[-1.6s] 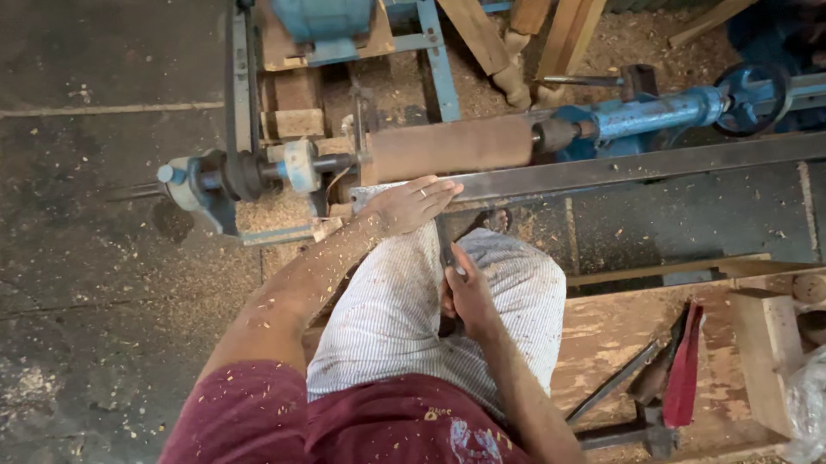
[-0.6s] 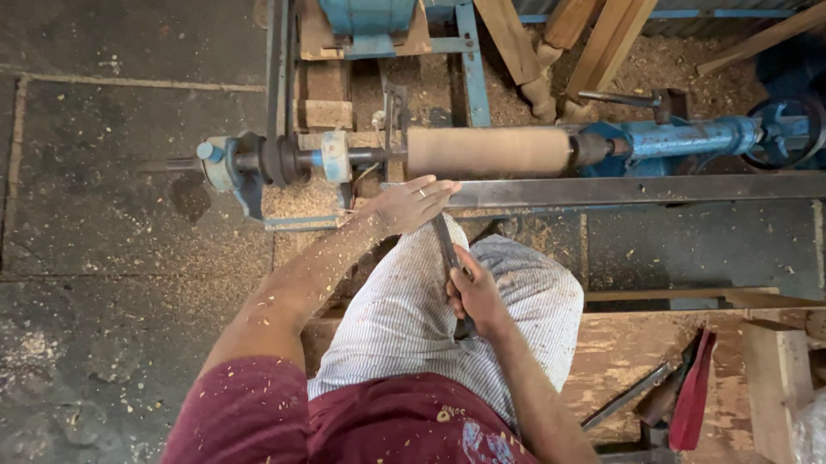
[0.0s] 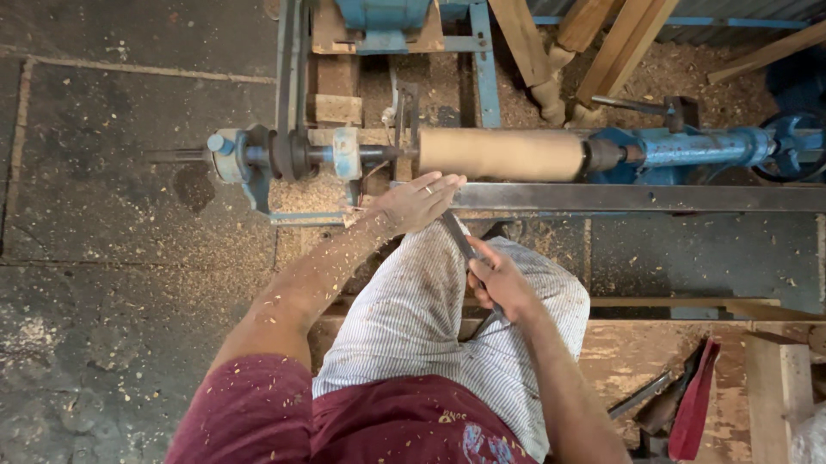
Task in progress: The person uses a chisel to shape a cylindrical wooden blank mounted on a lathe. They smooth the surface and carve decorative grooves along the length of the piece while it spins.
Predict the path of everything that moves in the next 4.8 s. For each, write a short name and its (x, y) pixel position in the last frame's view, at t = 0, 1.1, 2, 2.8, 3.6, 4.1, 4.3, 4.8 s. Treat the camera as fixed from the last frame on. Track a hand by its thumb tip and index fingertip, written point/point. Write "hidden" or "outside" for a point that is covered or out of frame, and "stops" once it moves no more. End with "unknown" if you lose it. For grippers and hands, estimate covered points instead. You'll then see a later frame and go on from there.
long steel woodturning chisel: (466, 249) (450, 255) (465, 249) (441, 273) (454, 260) (452, 260) (442, 258) (437, 261)
left hand: (434, 209)/(454, 186) (434, 212)/(453, 191) (435, 210)/(449, 187) (429, 232)/(458, 210) (427, 225)/(449, 202) stops
right hand: (472, 264)/(469, 239) (453, 276)/(454, 249) (473, 264)/(467, 239) (434, 300)/(444, 274) (459, 290)/(463, 260) (459, 288)/(457, 259) (445, 290)/(450, 263) (434, 290)/(443, 263)

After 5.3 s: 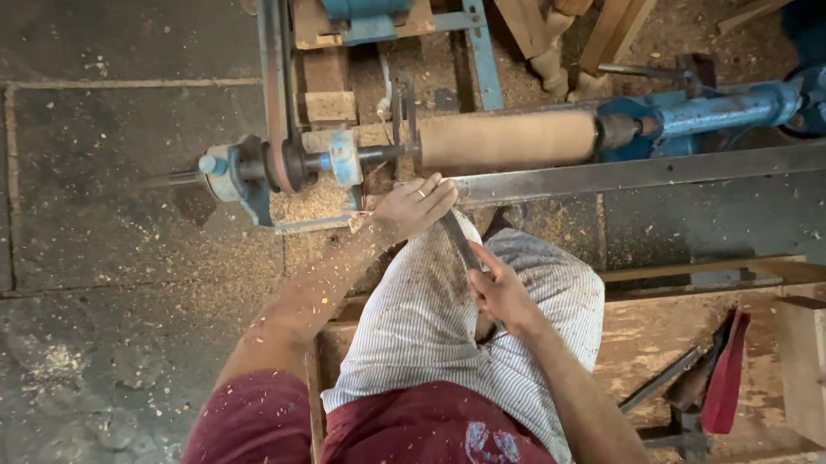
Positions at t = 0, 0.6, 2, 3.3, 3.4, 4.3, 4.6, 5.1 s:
long steel woodturning chisel: (463, 247) (443, 251) (466, 250) (478, 250) (483, 249) (462, 258) (467, 255) (469, 251)
left hand: (433, 212)/(451, 191) (431, 214)/(450, 192) (442, 211)/(462, 188) (452, 211)/(469, 189) (452, 213)/(469, 190) (445, 211)/(475, 194) (451, 211)/(470, 191) (450, 210)/(471, 188)
right hand: (470, 276)/(469, 245) (443, 282)/(451, 253) (463, 281)/(466, 243) (487, 282)/(486, 250) (491, 274)/(487, 243) (458, 286)/(466, 256) (466, 282)/(470, 252) (473, 281)/(475, 253)

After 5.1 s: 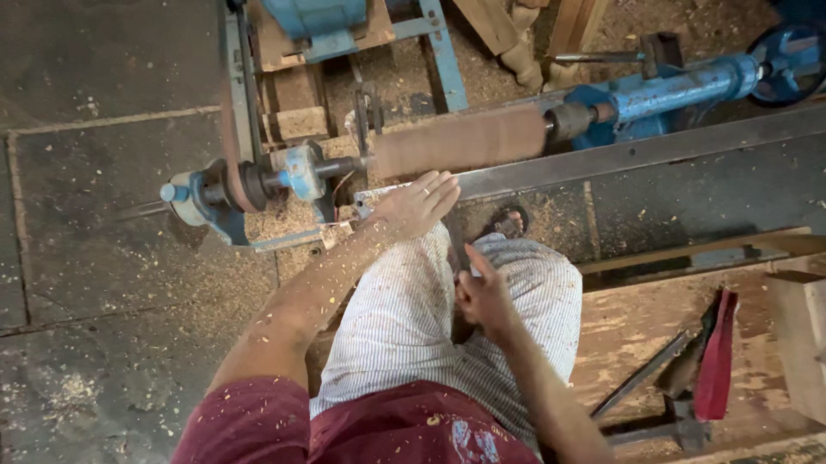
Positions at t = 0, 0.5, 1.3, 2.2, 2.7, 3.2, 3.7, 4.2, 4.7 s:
long steel woodturning chisel: (458, 249) (454, 251) (471, 246) (468, 255) (471, 255) (486, 250) (463, 255) stops
left hand: (436, 210)/(453, 186) (440, 214)/(464, 188) (436, 213)/(454, 186) (454, 214)/(479, 195) (451, 217)/(470, 197) (451, 216)/(465, 195) (448, 214)/(471, 194) (448, 213)/(474, 194) (445, 215)/(464, 193)
right hand: (464, 278)/(465, 250) (450, 281)/(460, 250) (487, 279)/(488, 247) (464, 279)/(471, 247) (470, 280)/(474, 251) (494, 274)/(491, 244) (459, 278)/(466, 249) (458, 281)/(469, 252) (466, 275)/(470, 245)

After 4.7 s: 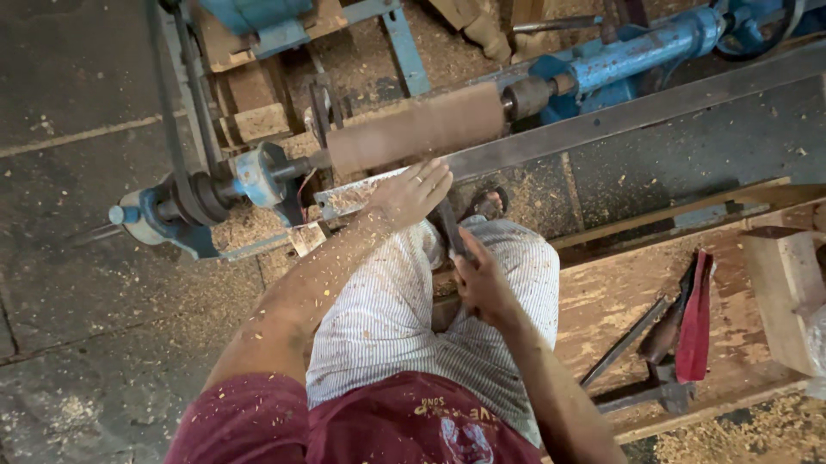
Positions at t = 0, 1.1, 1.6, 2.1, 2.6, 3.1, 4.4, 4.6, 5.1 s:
right hand: (454, 258)/(456, 227) (439, 263)/(443, 232) (450, 263)/(457, 234) (477, 260)/(467, 231) (442, 272)/(450, 241) (445, 268)/(456, 236) (444, 263)/(452, 234) stops

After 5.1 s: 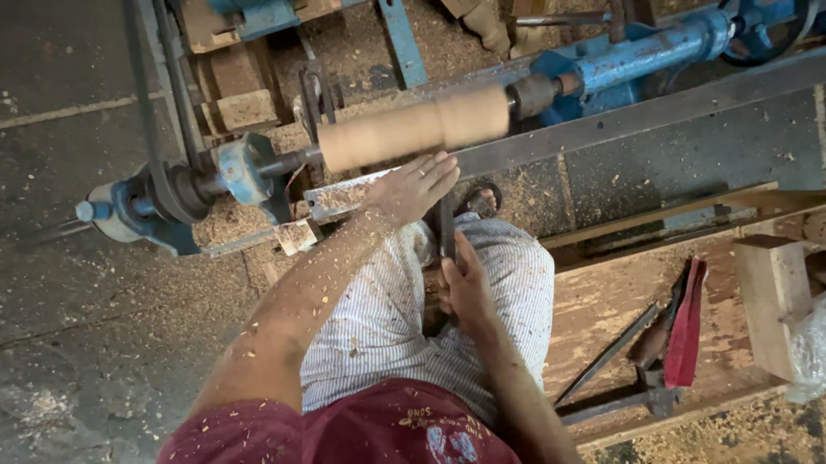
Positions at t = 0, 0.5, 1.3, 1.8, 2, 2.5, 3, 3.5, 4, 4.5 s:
long steel woodturning chisel: (448, 236) (468, 241) (450, 245) (454, 246) (455, 241) (456, 235) (469, 226) (450, 232) (443, 234) (452, 230)
left hand: (432, 188)/(455, 164) (427, 203)/(449, 181) (457, 262)/(467, 236) (434, 205)/(466, 187) (434, 202)/(463, 179) (430, 203)/(451, 174) (434, 195)/(443, 169) (430, 196)/(452, 168) stops
right hand: (446, 264)/(454, 230) (478, 270)/(477, 235) (456, 300)/(473, 265) (458, 271)/(457, 250) (455, 266)/(460, 235) (459, 261)/(460, 232) (480, 254)/(474, 228) (453, 260)/(457, 231) (439, 259)/(447, 232) (454, 257)/(454, 228)

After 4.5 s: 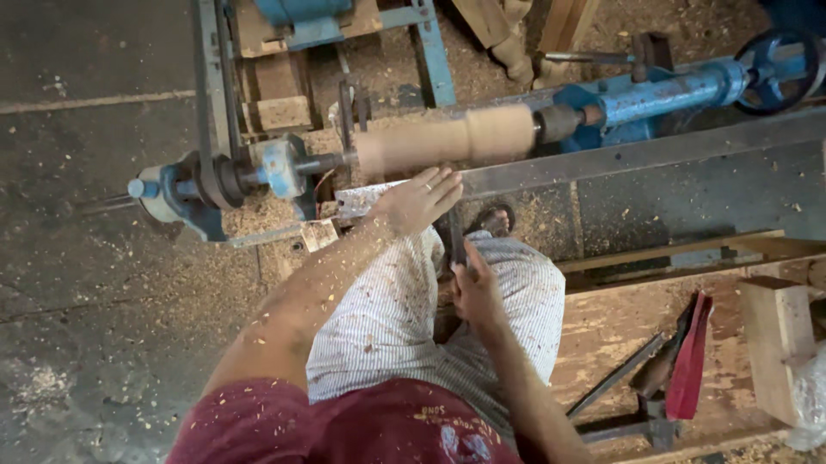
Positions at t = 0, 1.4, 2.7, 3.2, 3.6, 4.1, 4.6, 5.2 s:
long steel woodturning chisel: (457, 244) (439, 244) (431, 245) (447, 240) (440, 245) (436, 247) (450, 238) (439, 245)
left hand: (434, 208)/(457, 183) (423, 208)/(444, 183) (357, 194)/(419, 165) (410, 210)/(423, 182) (420, 211)/(440, 182) (423, 209)/(448, 184) (420, 212)/(433, 184) (424, 208)/(448, 181)
right hand: (457, 270)/(459, 242) (437, 269)/(443, 243) (427, 269)/(436, 242) (456, 268)/(451, 241) (442, 272)/(447, 246) (431, 273)/(441, 248) (461, 270)/(459, 241) (435, 272)/(443, 246)

